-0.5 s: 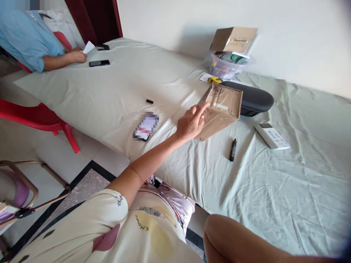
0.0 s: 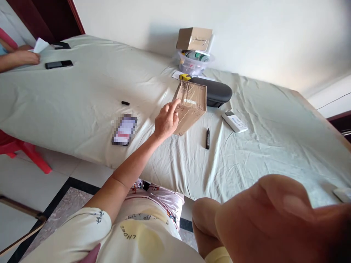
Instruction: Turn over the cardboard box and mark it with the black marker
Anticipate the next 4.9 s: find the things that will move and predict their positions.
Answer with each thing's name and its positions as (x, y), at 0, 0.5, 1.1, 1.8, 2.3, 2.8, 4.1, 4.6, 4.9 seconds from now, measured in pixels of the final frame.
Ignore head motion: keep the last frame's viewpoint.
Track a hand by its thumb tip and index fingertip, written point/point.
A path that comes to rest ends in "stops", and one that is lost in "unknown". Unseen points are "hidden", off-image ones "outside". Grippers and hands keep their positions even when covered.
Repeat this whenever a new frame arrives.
brown cardboard box: (189, 107) (190, 108) (188, 108) (173, 105) (183, 108) (183, 108) (178, 114) (174, 112) (174, 113)
left hand: (175, 113)/(179, 101) (176, 114)/(179, 101) (179, 115)/(178, 99) (171, 125)/(165, 120) (175, 129)/(167, 114) (177, 133)/(165, 113) (161, 121)/(165, 117) (154, 116)/(164, 116) (153, 115)/(163, 115)

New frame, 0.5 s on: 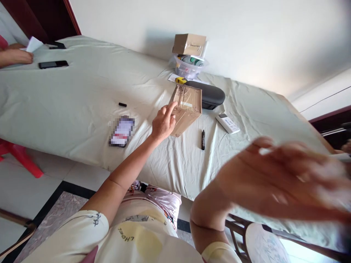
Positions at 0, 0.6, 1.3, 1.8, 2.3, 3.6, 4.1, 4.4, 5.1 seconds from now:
brown cardboard box: (186, 109) (184, 109) (170, 106) (179, 109) (179, 109) (174, 115) (170, 113) (171, 114) (177, 115)
left hand: (173, 115)/(175, 103) (175, 115)/(175, 100) (168, 126)/(162, 121) (172, 129)/(164, 115) (173, 133)/(162, 114) (158, 122)/(162, 118) (151, 116)/(161, 116) (150, 116)/(160, 116) unknown
right hand: (284, 159)/(285, 127) (193, 121)/(189, 115) (181, 131)/(181, 125) (171, 133)/(171, 131) (174, 135)/(172, 129) (189, 131)/(188, 128) (185, 132)/(185, 128) (186, 132)/(184, 127) (186, 131)/(188, 128)

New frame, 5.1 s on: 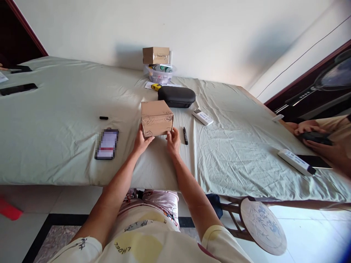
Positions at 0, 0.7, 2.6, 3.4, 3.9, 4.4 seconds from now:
brown cardboard box: (156, 118) (153, 118) (156, 119) (159, 122) (158, 123) (159, 125)
right hand: (167, 131)/(169, 127) (166, 132)/(167, 129) (153, 138)/(156, 137) (180, 130)/(179, 128) (176, 130)/(176, 139) (169, 131)/(176, 123)

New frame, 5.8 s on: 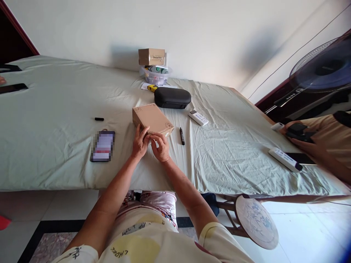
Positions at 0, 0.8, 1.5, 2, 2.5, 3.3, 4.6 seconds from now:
brown cardboard box: (152, 121) (153, 121) (148, 120) (145, 117) (145, 120) (151, 125) (147, 121)
left hand: (147, 135)/(148, 127) (144, 133)/(146, 128) (134, 130)/(133, 125) (133, 129)/(132, 130) (138, 130)/(137, 130) (146, 139)/(139, 128) (139, 132)/(133, 124)
right hand: (152, 139)/(148, 138) (169, 131)/(169, 131) (158, 134)/(160, 132) (160, 133)/(159, 131) (164, 130)/(164, 124) (169, 133)/(167, 126) (156, 137)/(155, 131)

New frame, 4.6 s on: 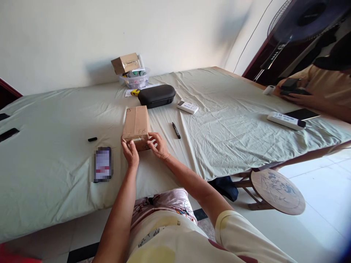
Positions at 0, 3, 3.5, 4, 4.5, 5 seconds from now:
brown cardboard box: (137, 128) (141, 128) (141, 128) (141, 128) (139, 125) (148, 125)
right hand: (148, 141)/(147, 134) (158, 131)/(156, 134) (158, 131)/(156, 135) (157, 132)/(155, 135) (148, 143)/(148, 143) (144, 144)/(143, 141)

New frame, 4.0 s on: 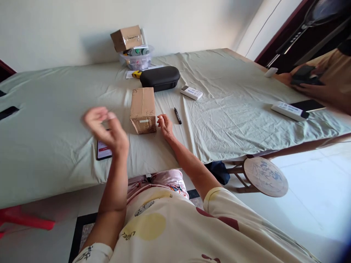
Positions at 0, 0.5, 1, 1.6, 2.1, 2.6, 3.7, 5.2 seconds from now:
brown cardboard box: (143, 110) (141, 108) (150, 108) (153, 114) (150, 116) (142, 114) stops
left hand: (118, 114)/(108, 103) (151, 119)/(135, 111) (150, 126)/(141, 114) (147, 132)/(141, 121) (140, 129)/(129, 119) (129, 127)/(126, 122) (140, 127)/(124, 122) (129, 130)/(123, 124)
right hand: (160, 115)/(157, 119) (150, 126)/(150, 127) (146, 127)/(145, 124) (170, 110)/(172, 105) (172, 110)/(171, 112) (164, 119)/(162, 118) (150, 123)/(161, 111) (158, 123)/(159, 120)

